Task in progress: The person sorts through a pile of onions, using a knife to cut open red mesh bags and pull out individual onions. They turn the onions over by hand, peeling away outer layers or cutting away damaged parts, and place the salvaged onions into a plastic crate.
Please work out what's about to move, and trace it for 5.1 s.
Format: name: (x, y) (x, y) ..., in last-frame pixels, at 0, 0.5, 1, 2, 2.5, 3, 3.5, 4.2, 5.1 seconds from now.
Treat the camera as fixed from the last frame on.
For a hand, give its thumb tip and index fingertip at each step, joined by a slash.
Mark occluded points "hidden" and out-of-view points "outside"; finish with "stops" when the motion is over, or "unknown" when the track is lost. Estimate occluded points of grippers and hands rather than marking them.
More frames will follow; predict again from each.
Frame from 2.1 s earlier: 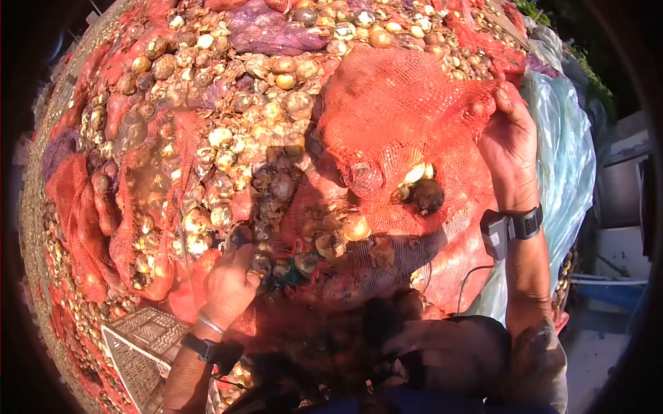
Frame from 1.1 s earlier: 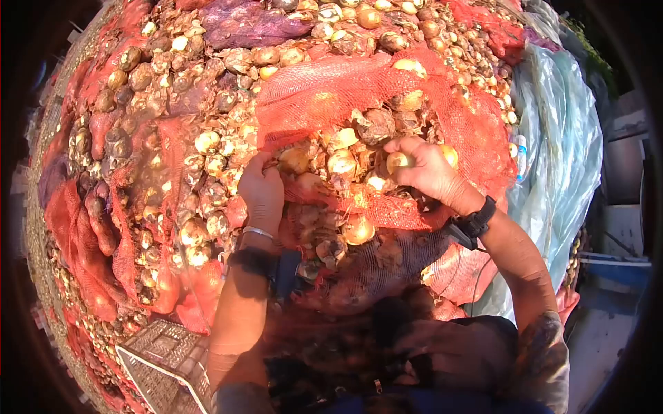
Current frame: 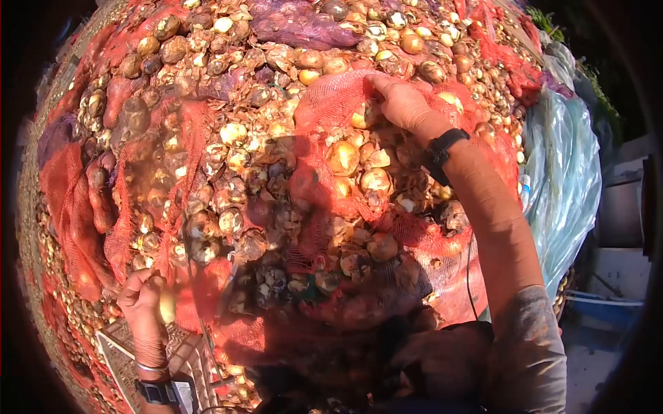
red mesh onion bag: (378, 140) (380, 141) (398, 139) (398, 139) (398, 139) (436, 145) (403, 156) (397, 151) (378, 140)
large yellow onion: (343, 157) (343, 157) (309, 264) hidden hidden hidden hidden hidden hidden
small golden onion: hidden hidden (330, 155) (325, 234) hidden hidden hidden hidden hidden
shiny orange onion: hidden hidden hidden hidden hidden hidden (445, 265) (397, 248) hidden
left hand: (153, 280)/(153, 275) (143, 330)/(133, 313) (291, 239)/(296, 221) (282, 317)/(243, 267) (134, 377)/(119, 360) (195, 323)/(188, 298) (356, 149)/(343, 134) (400, 305)/(405, 282) (151, 359)/(135, 333)
right hand: (379, 103)/(370, 79) (351, 126)/(349, 100) (336, 206)/(340, 193) (309, 237)/(310, 211) (347, 134)/(343, 140) (549, 84)/(539, 82) (433, 115)/(411, 131) (468, 132)/(467, 110) (383, 81)/(387, 66)

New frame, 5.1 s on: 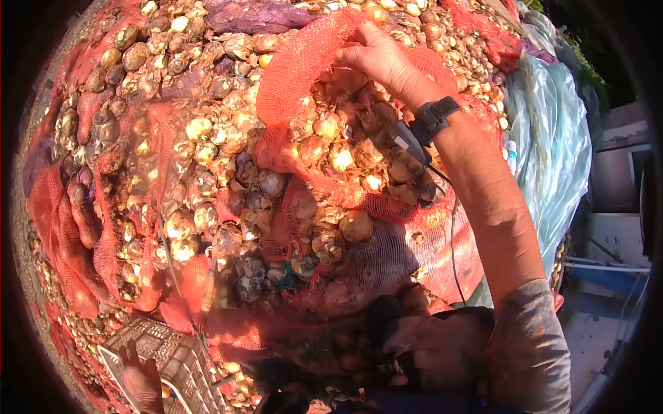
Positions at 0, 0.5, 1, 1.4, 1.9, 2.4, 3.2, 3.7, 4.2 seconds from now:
red mesh onion bag: (342, 114) (347, 107) (349, 101) (341, 101) (363, 114) (363, 114) (363, 114) (387, 115) (349, 39)
tan onion: (355, 225) (355, 225) (355, 225) (355, 225) (356, 222) (227, 273) hidden hidden hidden
left hand: (147, 365)/(128, 341) (242, 336)/(235, 312) (238, 338)/(237, 317) (257, 335)/(254, 316) (335, 253)/(322, 219) (220, 322)/(210, 289) (354, 236)/(346, 222) (369, 201)/(364, 194) outside
right hand: (335, 51)/(339, 36) (345, 105)/(341, 75) (333, 90)/(338, 90) (331, 110)/(340, 102) (386, 142)/(376, 118) (329, 263)/(314, 238) (460, 219)/(443, 232) (464, 198)/(461, 204) outside

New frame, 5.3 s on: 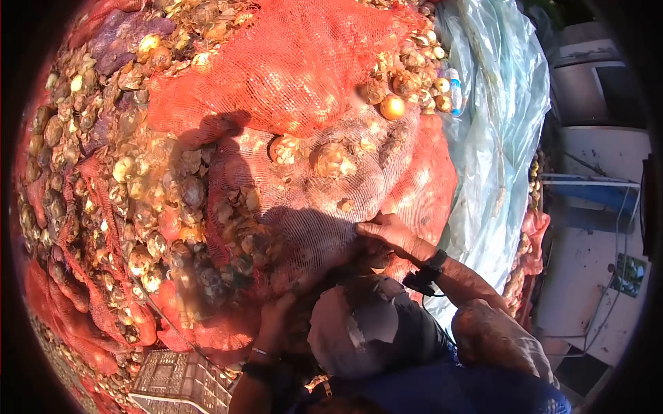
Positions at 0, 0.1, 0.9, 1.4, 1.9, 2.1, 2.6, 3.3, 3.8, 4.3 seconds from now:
small knife: hidden hidden (180, 309) hidden hidden hidden hidden (420, 186) (332, 229) (324, 238)
left hand: (291, 296)/(299, 295) (290, 296)/(298, 294) (189, 369)/(184, 349) unknown
right hand: (357, 226)/(360, 230) (352, 227)/(358, 234) (357, 232)/(360, 239) (359, 225)/(362, 231) (427, 268)/(425, 265) (415, 264)/(413, 261) (411, 258)/(412, 254) (420, 261)/(421, 255) (432, 237)/(437, 220) (426, 246)/(429, 237)

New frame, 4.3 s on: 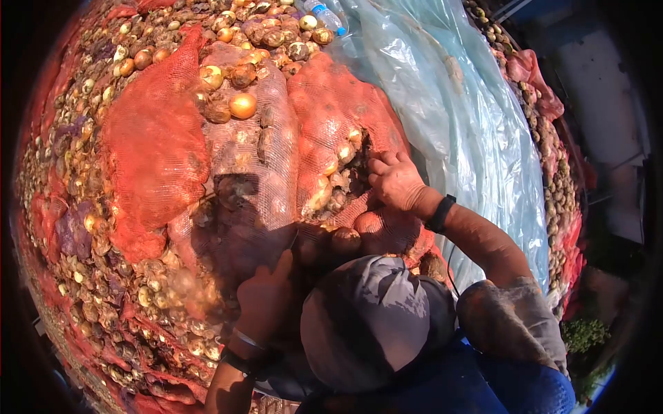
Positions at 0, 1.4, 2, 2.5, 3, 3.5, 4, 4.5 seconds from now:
red mesh onion bag: (347, 140) (347, 125) (347, 142) (340, 131) (341, 137) (341, 137) (340, 125) (341, 124)
small knife: (292, 244) (288, 188) (299, 127) (290, 119) (185, 246) (178, 295) (174, 302) (173, 305)
mottled brown and white onion: hidden hidden hidden hidden (399, 116) (339, 47) stops
left hand: (285, 279)/(286, 253) (286, 227)/(285, 199) (294, 158)/(295, 140) (284, 150)/(287, 129) (189, 286)/(181, 260) (188, 337)/(173, 313) (188, 340)/(171, 318) (184, 336)/(166, 317)
right hand: (379, 192)/(377, 180) (319, 124)/(314, 129) (338, 79)/(341, 77) (317, 133)/(310, 102) (400, 103)/(392, 104) (330, 131)/(325, 120) (317, 106)/(322, 91) (321, 123)/(330, 111)

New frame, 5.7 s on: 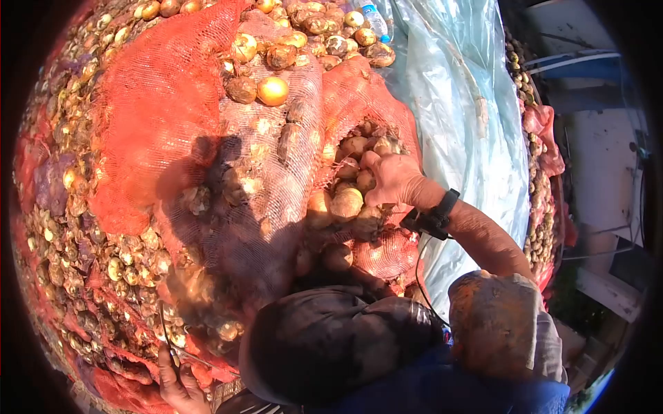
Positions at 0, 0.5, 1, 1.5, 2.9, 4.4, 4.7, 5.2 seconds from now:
red mesh onion bag: (368, 150) (368, 150) (368, 150) (368, 150) (368, 150) (366, 173) (360, 181) (367, 170)
small knife: (165, 329) (166, 375) (171, 405) outside (180, 344) (177, 326) (180, 330) (182, 331)
large brown flaky onion: hidden (370, 224) (138, 389) (140, 402) hidden hidden hidden hidden
left hand: (183, 367)/(161, 344) outside/(161, 405) outside/(178, 403) outside (196, 359)/(181, 348) (190, 340)/(177, 329) stops
right hand: (372, 201)/(371, 169) (389, 188)/(344, 200) (115, 396)/(115, 375) (111, 395)/(125, 399) (292, 223)/(299, 206) (367, 215)/(378, 197) (382, 245)/(390, 235) (373, 200)/(376, 187)

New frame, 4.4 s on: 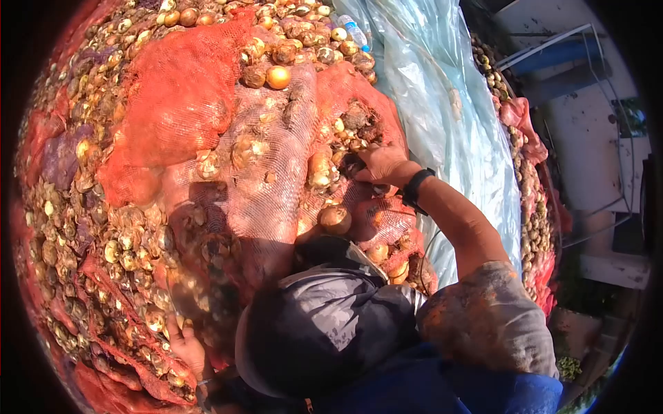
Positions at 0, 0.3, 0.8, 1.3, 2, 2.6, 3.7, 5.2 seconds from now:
red mesh onion bag: (357, 140) (353, 145) (358, 136) (353, 126) (355, 127) (355, 127) (356, 127) (357, 101)
small knife: (171, 307) (174, 313) (176, 316) hidden hidden (196, 331) (200, 321) (194, 322)
left hand: (184, 324)/(170, 312) (184, 328)/(169, 318) (184, 330)/(173, 318) (193, 327)/(184, 321) (202, 320)/(187, 311) (208, 346)/(195, 341) (208, 343)/(197, 329) (204, 338)/(196, 330)
right hand: (362, 174)/(370, 161) (379, 203)/(386, 194) (366, 160)/(367, 151) (343, 126)/(343, 111) (348, 139)/(346, 136) (358, 129)/(363, 125) (348, 129)/(353, 128) (374, 121)/(352, 127)

